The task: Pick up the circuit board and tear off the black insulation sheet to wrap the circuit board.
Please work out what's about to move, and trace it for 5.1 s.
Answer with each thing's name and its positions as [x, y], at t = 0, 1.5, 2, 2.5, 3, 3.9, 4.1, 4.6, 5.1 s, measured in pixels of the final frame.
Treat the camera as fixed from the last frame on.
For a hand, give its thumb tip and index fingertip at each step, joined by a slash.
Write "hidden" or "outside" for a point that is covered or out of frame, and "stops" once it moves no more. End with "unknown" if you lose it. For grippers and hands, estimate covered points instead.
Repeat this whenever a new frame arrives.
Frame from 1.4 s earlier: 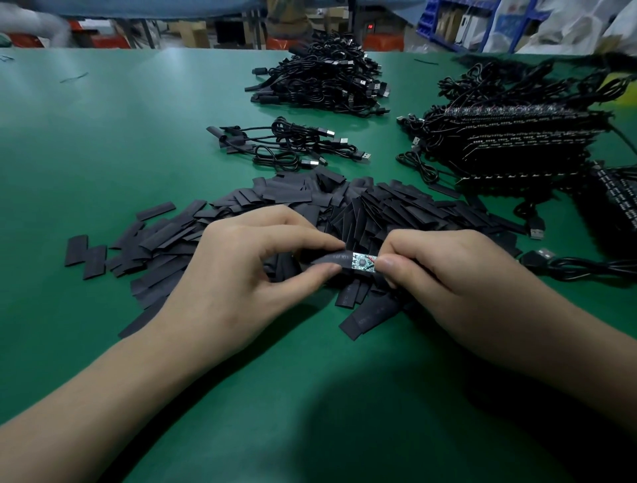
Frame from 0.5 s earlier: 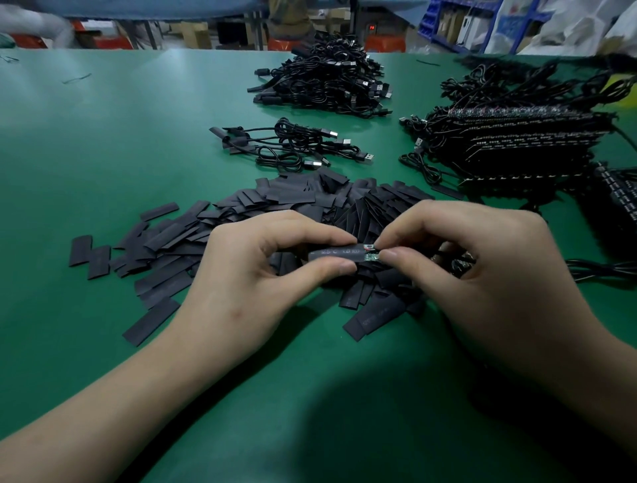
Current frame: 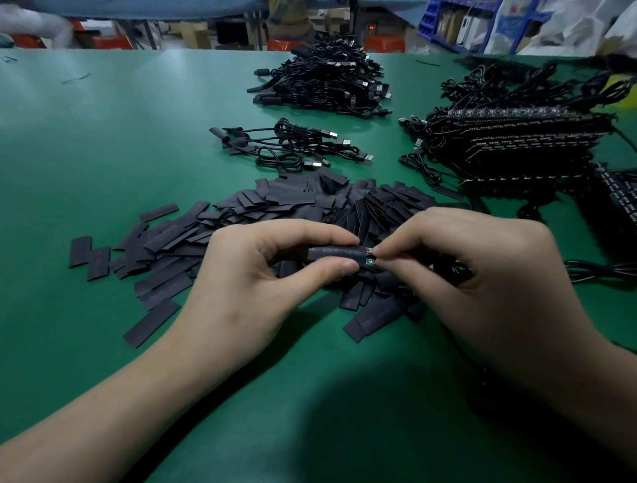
small circuit board with black USB cable: [368, 256] [371, 255] [380, 238] [381, 240] [372, 216] [278, 137] stops
black insulation sleeve: [336, 254] [341, 254] [347, 229] [353, 231] [323, 210] [223, 125] stops
left hand: [348, 264]/[352, 239] [352, 261]/[353, 231] [341, 238]/[329, 197] [319, 223]/[319, 201] [295, 206]/[304, 204] [339, 256]/[348, 263] [356, 273]/[331, 280] [328, 267]/[370, 259] [340, 273]/[367, 272]
right hand: [386, 256]/[388, 257] [384, 253]/[387, 251] [389, 240]/[391, 242] [387, 243]/[389, 247] [422, 225]/[422, 240] [255, 102]/[267, 97] [314, 167]/[320, 165] [371, 154]/[373, 159] [239, 70]/[251, 95]

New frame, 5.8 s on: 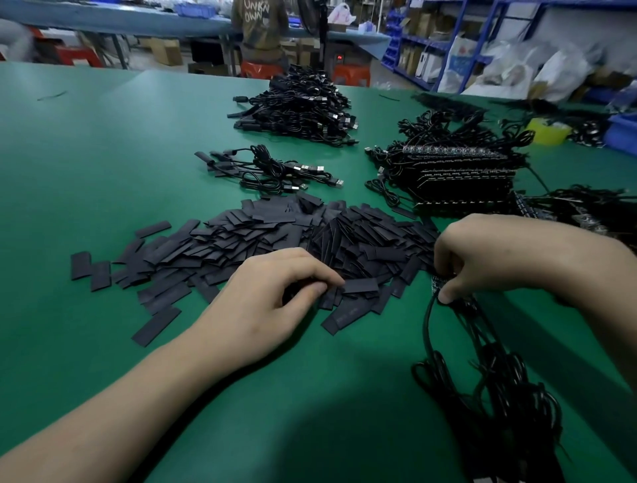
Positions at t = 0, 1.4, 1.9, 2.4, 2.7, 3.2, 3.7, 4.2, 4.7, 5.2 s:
small circuit board with black USB cable: [436, 286] [320, 267] [314, 255] [310, 244] [354, 197] [348, 208] [323, 242] [335, 219] [349, 215] [341, 240]
small circuit board with black USB cable: hidden [331, 267] [358, 256] [366, 260] [371, 262] [380, 265] hidden hidden hidden hidden
circuit board panel with black cables: [441, 288] [346, 263] [368, 252] [374, 258] [378, 261] [385, 267] [385, 267] [385, 267] [385, 267] hidden
left hand: [321, 285]/[342, 284] [326, 268]/[328, 278] [321, 251]/[321, 267] [316, 252]/[306, 247] [295, 239]/[296, 238] [288, 293]/[300, 265] [305, 251]/[301, 238] [342, 277]/[313, 247] [300, 241]/[317, 234] [310, 255]/[317, 251]
right hand: [433, 303]/[449, 278] [334, 269]/[329, 265] [361, 260]/[349, 256] [312, 272]/[315, 277] [350, 220]/[350, 248] [358, 219]/[361, 248] [318, 261]/[321, 266] [329, 246]/[329, 256] [371, 210]/[355, 243] [360, 229]/[364, 275]

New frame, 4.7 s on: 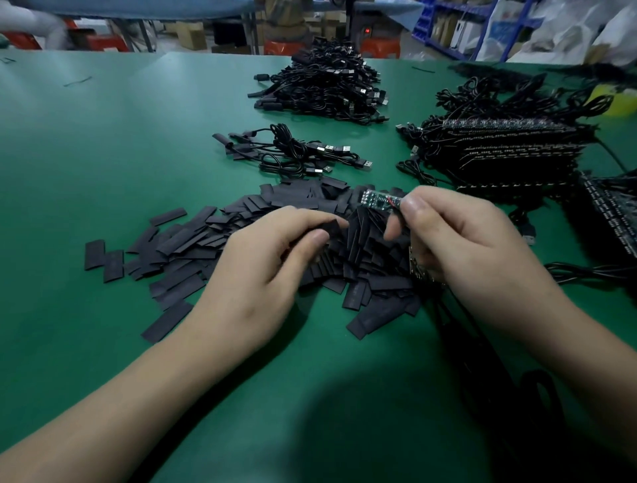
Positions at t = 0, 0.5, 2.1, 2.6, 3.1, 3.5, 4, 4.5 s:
small circuit board with black USB cable: [382, 201] [371, 231] [359, 253] [366, 256] [366, 252] [362, 245] [365, 245] [363, 251]
black insulation sleeve: [330, 229] [325, 240] hidden hidden [340, 254] [332, 246] [333, 246] [334, 250]
left hand: [323, 231]/[343, 223] [335, 248]/[342, 242] unknown
right hand: [410, 194]/[387, 233] [395, 218]/[399, 272] [373, 247]/[380, 291] [376, 246]/[389, 293] [375, 247]/[368, 257] [377, 248]/[372, 248] [373, 250]/[372, 235] [372, 256]/[376, 247]

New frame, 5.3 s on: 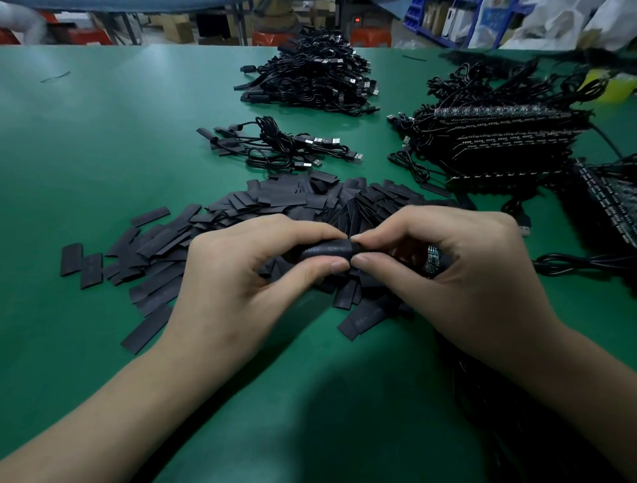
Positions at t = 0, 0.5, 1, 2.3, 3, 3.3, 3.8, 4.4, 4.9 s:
small circuit board with black USB cable: [354, 248] [357, 239] [355, 246] [330, 131] [236, 119] stops
black insulation sleeve: [326, 250] [328, 230] [334, 234] [294, 133] [199, 121] stops
small circuit board with black USB cable: hidden hidden hidden [409, 262] [409, 262] [409, 262] [408, 264] [329, 258] [329, 256]
circuit board panel with black cables: [432, 260] [432, 260] [432, 260] [432, 260] [432, 260] [432, 260] [423, 265] [347, 256] [349, 254]
left hand: [341, 254]/[341, 234] [321, 234]/[317, 205] [309, 220]/[309, 214] [299, 213]/[292, 197] [328, 239]/[322, 237] [327, 239]/[327, 244] [334, 251]/[337, 253] [335, 259]/[333, 263] [333, 250]/[338, 261]
right hand: [362, 253]/[366, 243] [363, 247]/[361, 245] [357, 253]/[356, 265] [375, 147]/[377, 177] [248, 100]/[246, 97] [332, 178]/[334, 178] [412, 266]/[422, 244] [343, 260]/[348, 262] [351, 253]/[340, 254]

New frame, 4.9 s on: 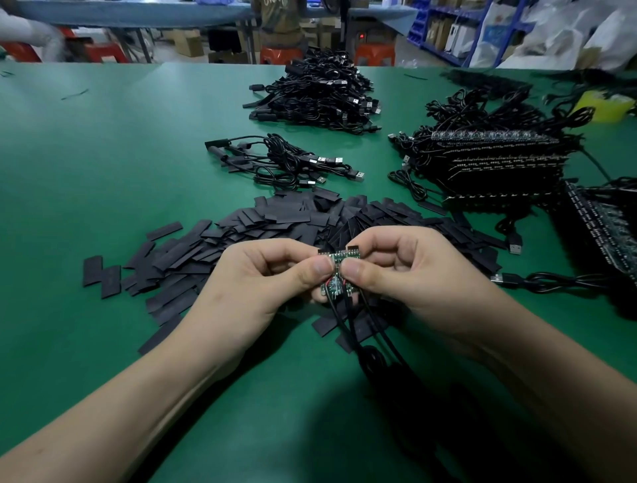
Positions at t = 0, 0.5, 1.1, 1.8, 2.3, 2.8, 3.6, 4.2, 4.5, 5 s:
small circuit board with black USB cable: [327, 272] [320, 263] [394, 183] [359, 246] [352, 276] [352, 282] [354, 283] [352, 277] [351, 277] [351, 265]
black insulation sleeve: hidden hidden hidden [334, 275] [327, 276] [325, 283] [327, 284] [323, 275] [320, 274] [319, 265]
circuit board panel with black cables: [346, 270] [395, 261] [426, 275] stops
left hand: [331, 267]/[336, 276] [324, 257]/[326, 262] [361, 317]/[334, 299] [339, 288]/[336, 271] [332, 279]/[324, 264] [336, 290]/[325, 279] [342, 295]/[335, 271] [338, 288]/[338, 266] [339, 289]/[341, 265] [335, 282]/[336, 258]
right hand: [348, 269]/[338, 270] [384, 267]/[391, 263] [400, 205]/[393, 244] [372, 247]/[371, 282] [364, 274]/[395, 301] [360, 272]/[390, 308] [361, 281]/[364, 273] [369, 274]/[368, 274] [372, 273]/[366, 276] [364, 271]/[363, 264]

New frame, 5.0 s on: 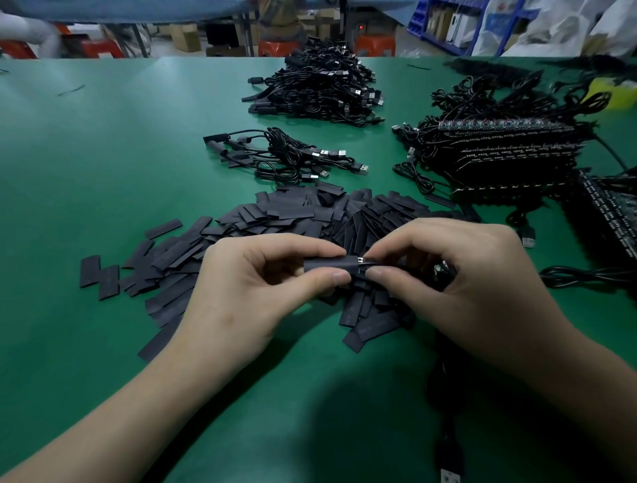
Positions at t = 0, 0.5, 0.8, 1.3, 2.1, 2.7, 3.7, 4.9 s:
small circuit board with black USB cable: [362, 263] [364, 270] [362, 272] [370, 255] [391, 112] [234, 95] [241, 128] [241, 128]
black insulation sleeve: [331, 265] [335, 271] [335, 273] [346, 245] [359, 90] [204, 103] [210, 134] [210, 134]
circuit board panel with black cables: [439, 271] [439, 271] [439, 271] [439, 271] [439, 271] [439, 271] [423, 255] [351, 278]
left hand: [344, 281]/[344, 255] [349, 282]/[344, 253] [349, 282]/[347, 253] [329, 253]/[325, 228] [300, 228]/[310, 212] [345, 267]/[353, 257] [343, 268]/[354, 258] [345, 280]/[353, 280]
right hand: [373, 268]/[372, 261] [372, 270]/[373, 268] [368, 273]/[369, 271] [372, 261]/[378, 256] [445, 176]/[418, 206] [260, 91]/[272, 102] [411, 240]/[412, 229] [360, 275]/[354, 271]

